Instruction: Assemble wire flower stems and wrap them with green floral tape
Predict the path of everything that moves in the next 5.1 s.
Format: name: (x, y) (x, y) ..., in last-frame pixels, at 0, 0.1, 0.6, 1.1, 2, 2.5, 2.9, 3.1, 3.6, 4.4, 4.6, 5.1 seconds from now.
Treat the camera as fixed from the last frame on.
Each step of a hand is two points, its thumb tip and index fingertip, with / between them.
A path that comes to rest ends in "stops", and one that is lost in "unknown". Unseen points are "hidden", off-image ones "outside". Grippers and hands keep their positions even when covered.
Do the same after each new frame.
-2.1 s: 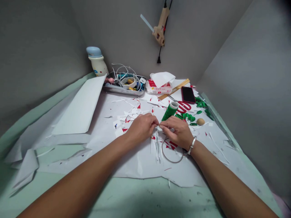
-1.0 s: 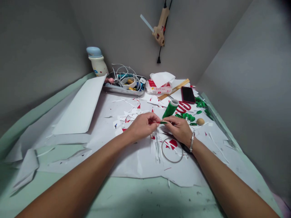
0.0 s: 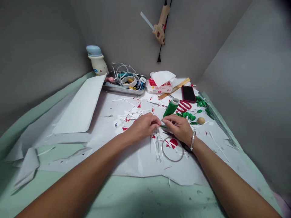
thin green-wrapped wire stem: (163, 127) (163, 125) (161, 127) (159, 121) (164, 129) (159, 124) (160, 117) (159, 123) (159, 117) (163, 130) (164, 123) (164, 130)
left hand: (157, 125)/(161, 127) (157, 123)/(161, 124) (154, 126)/(159, 128) (153, 121)/(156, 123) (157, 127)/(161, 129) (154, 125)/(159, 126) (155, 118)/(157, 119) (153, 123)/(158, 124) (153, 118)/(156, 119) (156, 128)/(160, 129) (158, 124)/(161, 125) (158, 128)/(161, 130)
right hand: (165, 121)/(162, 123) (163, 123)/(160, 124) (163, 124)/(160, 125) (160, 128)/(158, 129) (166, 121)/(162, 122) (162, 125)/(159, 126) (160, 128)/(157, 129) (162, 126)/(159, 127) (160, 130)/(157, 130) (165, 122)/(162, 124) stops

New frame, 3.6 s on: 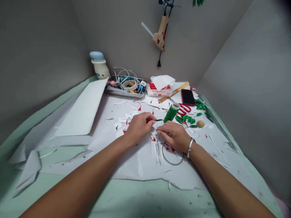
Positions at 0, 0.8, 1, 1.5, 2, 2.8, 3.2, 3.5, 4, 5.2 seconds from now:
thin green-wrapped wire stem: (159, 120) (163, 133) (164, 127) (164, 133) (159, 122) (160, 122) (164, 128) (159, 124) (161, 122) (162, 121)
left hand: (154, 122)/(156, 122) (156, 131)/(160, 132) (158, 127)/(161, 128) (158, 131)/(161, 133) (156, 123)/(158, 119) (154, 123)/(157, 124) (159, 128)/(162, 129) (153, 125)/(156, 126) (155, 123)/(157, 124) (156, 123)/(158, 123)
right hand: (160, 133)/(157, 133) (165, 125)/(162, 127) (165, 124)/(162, 126) (166, 124)/(162, 126) (160, 135)/(157, 136) (160, 133)/(158, 135) (165, 125)/(162, 127) (161, 133)/(158, 133) stops

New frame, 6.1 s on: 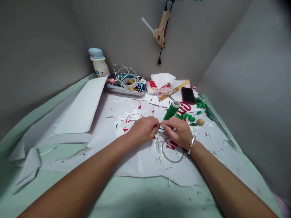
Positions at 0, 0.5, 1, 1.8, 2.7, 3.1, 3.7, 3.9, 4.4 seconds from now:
thin green-wrapped wire stem: (161, 128) (159, 122) (161, 118) (159, 123) (164, 126) (158, 124) (158, 124) (164, 131) (161, 129)
left hand: (155, 128)/(159, 130) (153, 123)/(156, 124) (155, 120)/(157, 120) (153, 124)/(157, 125) (159, 127)/(162, 128) (154, 125)/(157, 126) (153, 125)/(157, 125) (158, 130)/(162, 131) (154, 129)/(158, 130)
right hand: (163, 126)/(159, 127) (159, 132)/(156, 132) (160, 130)/(157, 132) (161, 129)/(158, 130) (165, 123)/(162, 124) (161, 129)/(158, 130) (160, 130)/(157, 130) (166, 121)/(163, 123) (162, 127)/(159, 127)

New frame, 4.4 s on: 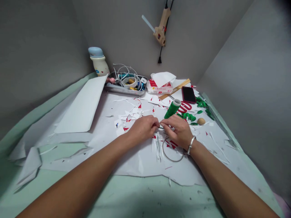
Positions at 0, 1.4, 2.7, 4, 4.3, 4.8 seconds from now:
thin green-wrapped wire stem: (161, 128) (165, 128) (165, 128) (164, 131) (161, 117) (165, 124)
left hand: (154, 128)/(159, 129) (160, 128)/(163, 129) (159, 129)/(161, 130) (158, 130)/(161, 131) (156, 119)/(158, 120) (159, 125)/(162, 126)
right hand: (163, 126)/(160, 126) (167, 120)/(165, 122) (169, 120)/(165, 121) (166, 122)/(163, 124) (162, 128)/(158, 130) (165, 122)/(162, 123)

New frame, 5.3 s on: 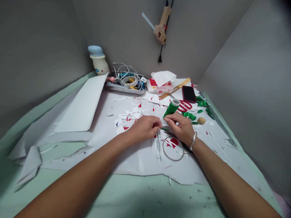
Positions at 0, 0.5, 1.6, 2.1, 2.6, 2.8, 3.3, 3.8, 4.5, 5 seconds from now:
thin green-wrapped wire stem: (164, 130) (160, 125) (161, 116) (165, 122) (165, 129) (165, 128) (161, 117) (165, 120) (165, 129) (160, 117)
left hand: (158, 129)/(162, 130) (154, 125)/(159, 126) (157, 118)/(158, 119) (159, 123)/(162, 124) (159, 129)/(162, 130) (160, 128)/(162, 129) (156, 119)/(157, 120) (159, 122)/(161, 122) (160, 130)/(162, 131) (154, 119)/(156, 119)
right hand: (167, 120)/(164, 122) (164, 125)/(160, 126) (161, 128)/(158, 130) (165, 122)/(161, 123) (166, 120)/(164, 122) (165, 121)/(163, 124) (161, 129)/(157, 130) (163, 124)/(160, 125) (164, 122)/(161, 125) (160, 128)/(157, 129)

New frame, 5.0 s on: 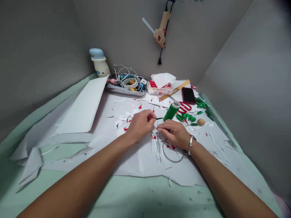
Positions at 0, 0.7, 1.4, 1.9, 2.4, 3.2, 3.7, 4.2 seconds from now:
thin green-wrapped wire stem: (160, 119) (157, 123) (159, 125) (165, 124) (160, 128) (162, 129) (160, 119) (164, 121)
left hand: (154, 121)/(156, 121) (152, 125)/(156, 126) (153, 126)/(158, 127) (159, 125)/(162, 125) (153, 127)/(157, 129) (154, 128)/(159, 130) (154, 120)/(156, 121) (159, 122)/(161, 123)
right hand: (160, 130)/(157, 131) (161, 126)/(158, 127) (162, 125)/(160, 127) (163, 124)/(160, 124) (163, 125)/(159, 127) (164, 123)/(162, 125) (160, 130)/(157, 130) (162, 127)/(159, 128)

